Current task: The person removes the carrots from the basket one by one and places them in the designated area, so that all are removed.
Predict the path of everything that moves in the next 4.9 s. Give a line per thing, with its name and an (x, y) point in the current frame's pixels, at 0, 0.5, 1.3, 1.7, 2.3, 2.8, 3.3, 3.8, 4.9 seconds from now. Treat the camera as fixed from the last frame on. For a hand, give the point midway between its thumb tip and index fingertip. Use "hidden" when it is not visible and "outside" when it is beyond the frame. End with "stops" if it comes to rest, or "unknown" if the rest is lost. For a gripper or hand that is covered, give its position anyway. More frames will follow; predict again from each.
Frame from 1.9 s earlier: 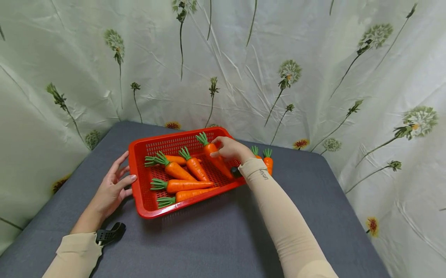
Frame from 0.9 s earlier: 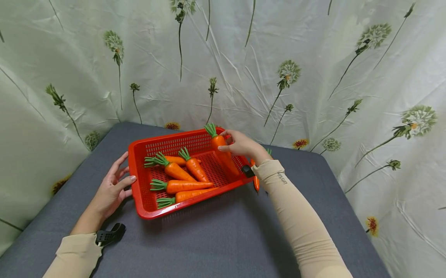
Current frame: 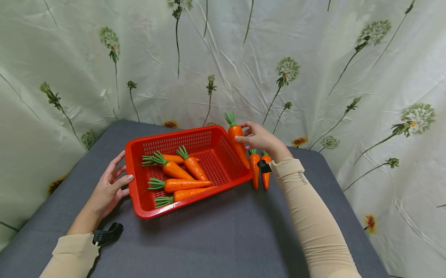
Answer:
orange carrot with green top: (239, 144) (249, 148) (264, 156) (269, 163) (275, 167) (279, 170) (279, 173) stops
right hand: (235, 133) (245, 137) (261, 146) (267, 152) (275, 156) (278, 161) (279, 164) stops

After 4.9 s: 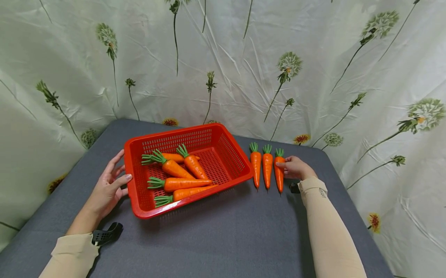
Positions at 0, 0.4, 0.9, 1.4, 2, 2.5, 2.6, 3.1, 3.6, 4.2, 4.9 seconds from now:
right hand: (279, 164) (279, 164) (279, 164) (281, 161) (282, 155) (277, 147) (275, 145) (264, 136) (252, 132) (237, 132) (227, 136)

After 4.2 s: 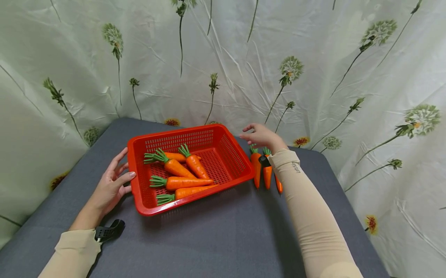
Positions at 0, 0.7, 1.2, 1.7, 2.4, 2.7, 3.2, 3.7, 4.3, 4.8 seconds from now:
right hand: (239, 133) (229, 136) (221, 136) (208, 144) (196, 154) (193, 155) (192, 157) stops

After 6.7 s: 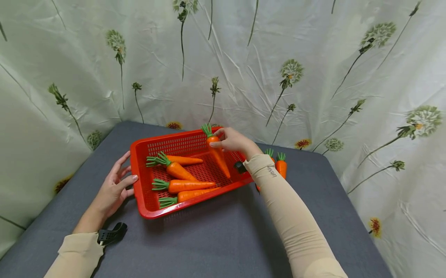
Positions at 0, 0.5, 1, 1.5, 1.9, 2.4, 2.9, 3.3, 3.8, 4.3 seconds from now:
orange carrot with green top: (218, 154) (225, 152) (234, 152) (238, 148) (243, 146) (249, 149) (252, 151) (258, 154) (264, 161) (271, 163)
right hand: (209, 141) (218, 138) (229, 136) (233, 132) (239, 130) (244, 133) (247, 136) (253, 140) (260, 148) (268, 148)

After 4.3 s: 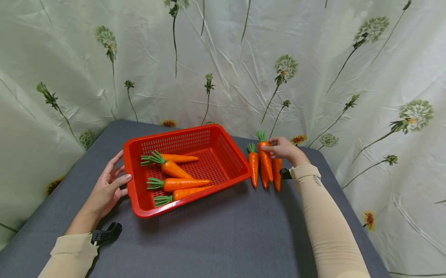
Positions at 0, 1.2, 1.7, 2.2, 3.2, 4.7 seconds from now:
orange carrot with green top: (266, 160) (280, 165) (287, 169) (291, 172) (290, 177) (290, 177)
right hand: (263, 145) (278, 151) (286, 155) (291, 159) (290, 165) (290, 166)

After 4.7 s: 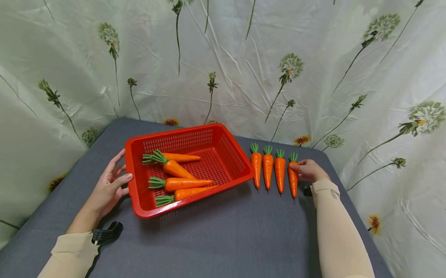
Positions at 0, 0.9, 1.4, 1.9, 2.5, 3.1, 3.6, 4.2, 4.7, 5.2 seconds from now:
orange carrot with green top: (293, 178) (292, 179) (285, 170) stops
right hand: (294, 167) (296, 167) (295, 159) (283, 148) (259, 139) (233, 139) (208, 139) (189, 140) (179, 144) (175, 147)

